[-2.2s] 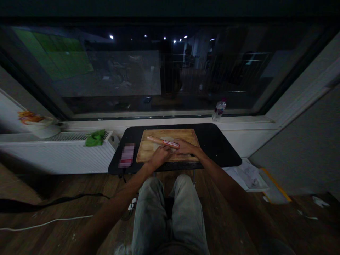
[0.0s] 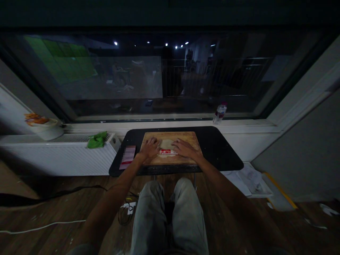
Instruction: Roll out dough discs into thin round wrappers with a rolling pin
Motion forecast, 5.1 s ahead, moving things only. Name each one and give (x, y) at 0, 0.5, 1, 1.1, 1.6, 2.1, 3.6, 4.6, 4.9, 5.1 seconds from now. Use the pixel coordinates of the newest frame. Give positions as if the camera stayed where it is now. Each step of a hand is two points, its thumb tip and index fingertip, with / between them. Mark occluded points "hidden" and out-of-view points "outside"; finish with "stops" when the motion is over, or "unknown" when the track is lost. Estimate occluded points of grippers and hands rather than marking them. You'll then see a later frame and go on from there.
left hand: (158, 146)/(161, 141) (158, 148)/(161, 143) (157, 143)/(158, 141) (157, 143)/(159, 141) (157, 143)/(159, 141) (159, 144)/(160, 141) (160, 139)/(162, 135) (160, 153)/(153, 145) (165, 157)/(157, 149) (168, 160)/(160, 150)
right hand: (173, 147)/(170, 145) (172, 150)/(170, 145) (171, 156)/(169, 156) (170, 156)/(168, 157) (173, 156)/(171, 156) (173, 156)/(171, 156) (177, 146)/(178, 140) (174, 140)/(171, 135) (176, 140)/(173, 135) (178, 141)/(175, 136)

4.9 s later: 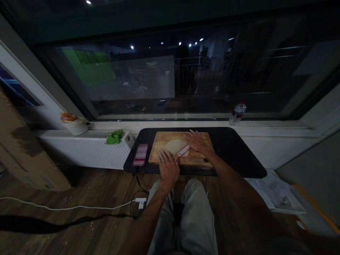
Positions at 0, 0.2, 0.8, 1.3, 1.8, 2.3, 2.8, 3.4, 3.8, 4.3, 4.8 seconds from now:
wooden rolling pin with red label: (183, 151) (184, 152) (186, 154) (184, 147) (183, 150) (176, 149) (181, 149) (181, 145) (181, 148) (180, 151) (178, 152)
left hand: (175, 157)/(168, 148) (179, 160)/(171, 150) (174, 148)/(170, 141) (178, 136)/(177, 129) (182, 132)/(180, 127) (177, 135)/(176, 129) (173, 139)/(175, 133) (171, 135)/(171, 127) (173, 136)/(172, 130) (169, 142)/(170, 135) (169, 144)/(170, 137)
right hand: (187, 141)/(184, 135) (190, 141)/(186, 136) (197, 149)/(197, 144) (195, 144)/(199, 134) (188, 155)/(189, 147) (170, 161)/(174, 147) (186, 149)/(186, 142) (190, 132)/(191, 127) (188, 140)/(189, 133) (189, 148)/(189, 139) (185, 154)/(190, 147)

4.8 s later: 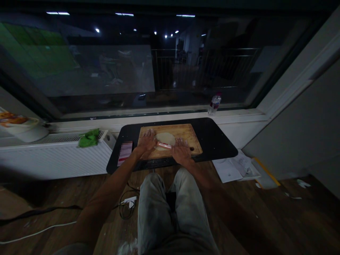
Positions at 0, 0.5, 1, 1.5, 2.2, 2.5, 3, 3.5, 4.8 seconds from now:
wooden rolling pin with red label: (165, 145) (165, 145) (168, 143) (170, 140) (171, 139) (169, 140) (166, 141) (162, 142) (160, 143)
left hand: (155, 139)/(155, 132) (156, 137)/(156, 131) (160, 130)/(161, 130) (164, 131)/(168, 125) (166, 131)/(167, 126) (164, 131)/(165, 127) (160, 133)/(161, 129) (157, 135)/(156, 132) (148, 140)/(145, 133)
right hand: (172, 146)/(176, 139) (172, 145)/(175, 138) (171, 147)/(171, 144) (173, 140)/(170, 135) (172, 143)/(170, 137) (168, 145)/(168, 136) (165, 150)/(166, 138) (164, 155)/(163, 143) (165, 133)/(165, 128)

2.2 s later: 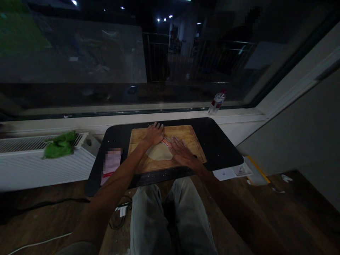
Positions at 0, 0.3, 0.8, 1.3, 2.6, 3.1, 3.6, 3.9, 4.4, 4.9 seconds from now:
wooden rolling pin with red label: (168, 142) (167, 144) (163, 145) (158, 148) (155, 147) (154, 143) (153, 144) (154, 146) (155, 150) (159, 153)
left hand: (162, 132)/(163, 126) (160, 133)/(161, 127) (156, 136)/(156, 130) (151, 139)/(151, 134) (141, 145)/(137, 135) (138, 136)/(137, 128) (140, 142)/(137, 133) (140, 146)/(136, 137) (142, 151)/(138, 142) (143, 156)/(142, 148)
right hand: (170, 148)/(168, 140) (166, 151)/(165, 140) (162, 158)/(163, 143) (161, 164)/(159, 149) (162, 136)/(161, 129) (160, 125)/(161, 122) (156, 129)/(159, 123) (157, 133)/(159, 125) (161, 139)/(163, 131) (168, 146)/(170, 138)

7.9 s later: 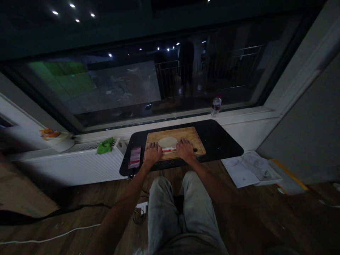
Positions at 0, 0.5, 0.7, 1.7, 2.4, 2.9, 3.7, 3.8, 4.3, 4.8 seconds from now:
wooden rolling pin with red label: (168, 149) (170, 151) (170, 152) (169, 144) (170, 142) (169, 144) (169, 150) (170, 152) (170, 153) (168, 147)
left hand: (161, 148)/(159, 145) (159, 150)/(159, 146) (159, 150)/(159, 146) (161, 136)/(160, 137) (160, 130)/(160, 132) (159, 137)/(157, 134) (159, 149)/(158, 144) (159, 150)/(159, 145) (159, 151)/(159, 146) (160, 142)/(160, 138)
right hand: (178, 143)/(179, 143) (179, 148)/(181, 141) (179, 149)/(181, 141) (175, 136)/(176, 134) (173, 128)/(176, 129) (172, 135)/(176, 130) (178, 145)/(179, 140) (178, 147)/(180, 140) (178, 150)/(180, 142) (176, 139)/(176, 134)

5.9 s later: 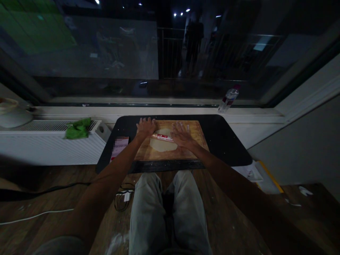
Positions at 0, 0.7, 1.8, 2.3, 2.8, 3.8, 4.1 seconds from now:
left hand: (154, 120)/(151, 120) (158, 119)/(153, 117) (163, 130)/(160, 130) (157, 129)/(151, 131) (159, 131)/(157, 133) (163, 126)/(161, 126) (158, 129)/(159, 125)
right hand: (170, 132)/(171, 124) (163, 144)/(166, 133) (172, 141)/(170, 136) (174, 139)/(171, 135) (173, 142)/(170, 136) (173, 136)/(169, 132) (173, 130)/(170, 129)

